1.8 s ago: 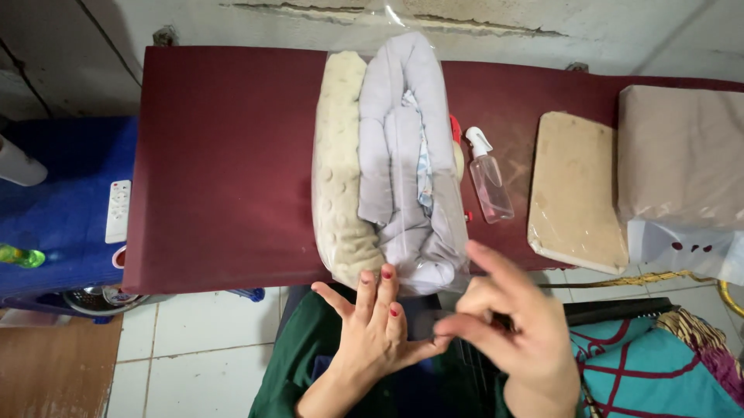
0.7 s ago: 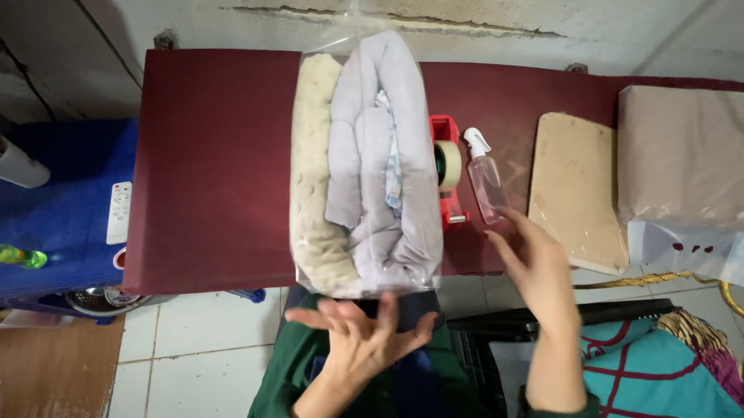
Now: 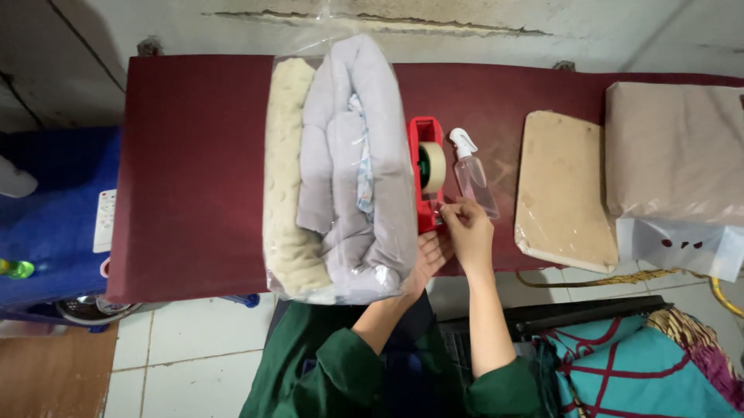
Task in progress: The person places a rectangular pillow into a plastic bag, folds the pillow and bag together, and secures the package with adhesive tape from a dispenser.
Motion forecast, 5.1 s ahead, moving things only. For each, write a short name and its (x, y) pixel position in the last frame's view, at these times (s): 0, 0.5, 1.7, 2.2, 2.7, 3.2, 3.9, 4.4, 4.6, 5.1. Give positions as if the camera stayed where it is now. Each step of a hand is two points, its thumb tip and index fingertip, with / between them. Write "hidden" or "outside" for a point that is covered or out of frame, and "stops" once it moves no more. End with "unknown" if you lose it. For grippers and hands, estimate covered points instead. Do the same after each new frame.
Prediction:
clear plastic bag of folded lavender and cream pillows: (342, 174) (342, 174) (342, 174) (342, 174) (341, 179) (348, 176) (356, 196) (313, 193) (314, 207) (322, 265)
strip of clear adhesive tape: hidden (444, 241) (395, 368) (310, 299) (323, 298) (334, 293) hidden hidden hidden hidden
left hand: (418, 239)/(435, 233) (434, 235)/(440, 235) (370, 370)/(364, 355) (299, 295)/(294, 275) (308, 290)/(277, 261) (294, 281)/(296, 277) (378, 296)/(289, 299) (255, 272)/(192, 233) (222, 279)/(197, 204) (244, 335)/(202, 268)
right hand: (447, 208)/(448, 208) (459, 257)/(450, 257) (431, 369)/(434, 343) (332, 306)/(347, 295) (341, 302)/(375, 292) (381, 311)/(392, 294) (438, 157)/(425, 136) (394, 231)/(395, 214) (402, 264)/(410, 218) (379, 294)/(404, 263)

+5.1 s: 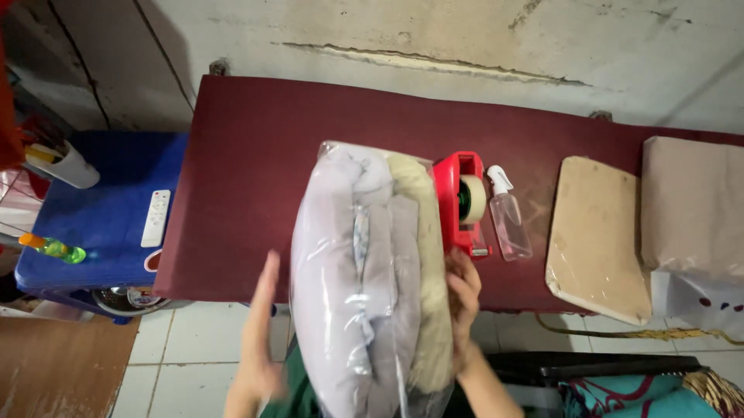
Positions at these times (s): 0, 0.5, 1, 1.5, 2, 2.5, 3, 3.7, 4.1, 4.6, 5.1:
clear plastic bag of folded lavender and cream pillows: (372, 279) (354, 293) (360, 272) (366, 302) (377, 330) (377, 330) (378, 328) (382, 333) (382, 335) (381, 327) (382, 320)
left hand: (304, 334)/(273, 267) (290, 361)/(283, 338) (379, 387)/(385, 368) (415, 222)/(405, 212) (415, 226)/(419, 215) (412, 223)/(421, 213) (408, 227)/(413, 215) (415, 237)/(423, 217) (414, 236)/(421, 217) (391, 244)/(384, 192) (381, 325)/(355, 242)
right hand: (427, 312)/(454, 285) (383, 321)/(330, 253) (495, 264)/(449, 252) (423, 316)/(412, 305) (447, 298)/(439, 290) (429, 233)/(449, 224) (430, 226)/(436, 221) (439, 228)/(442, 223) (432, 223)/(444, 220) (474, 258)/(450, 220) (459, 315)/(449, 283)

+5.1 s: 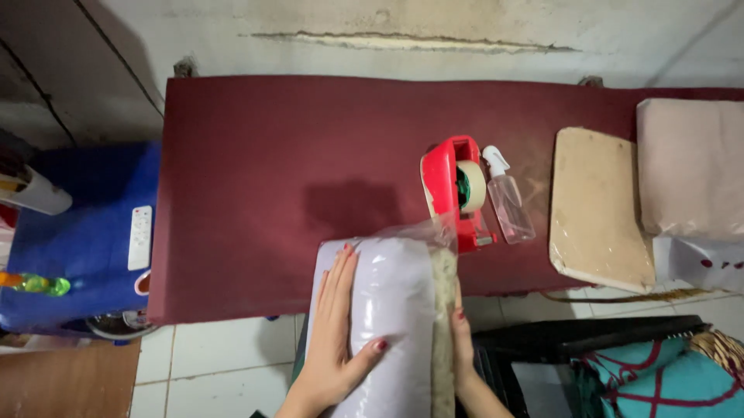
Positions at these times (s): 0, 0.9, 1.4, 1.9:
clear plastic bag of folded lavender and cream pillows: (386, 325) (369, 325) (370, 337) (315, 205)
left hand: (386, 340)/(350, 253) (359, 342)/(335, 264) (389, 265)/(393, 233) (217, 184)/(223, 151)
right hand: (464, 310)/(450, 276) (417, 306)/(407, 266) (414, 258)/(404, 239) (435, 158)/(428, 112)

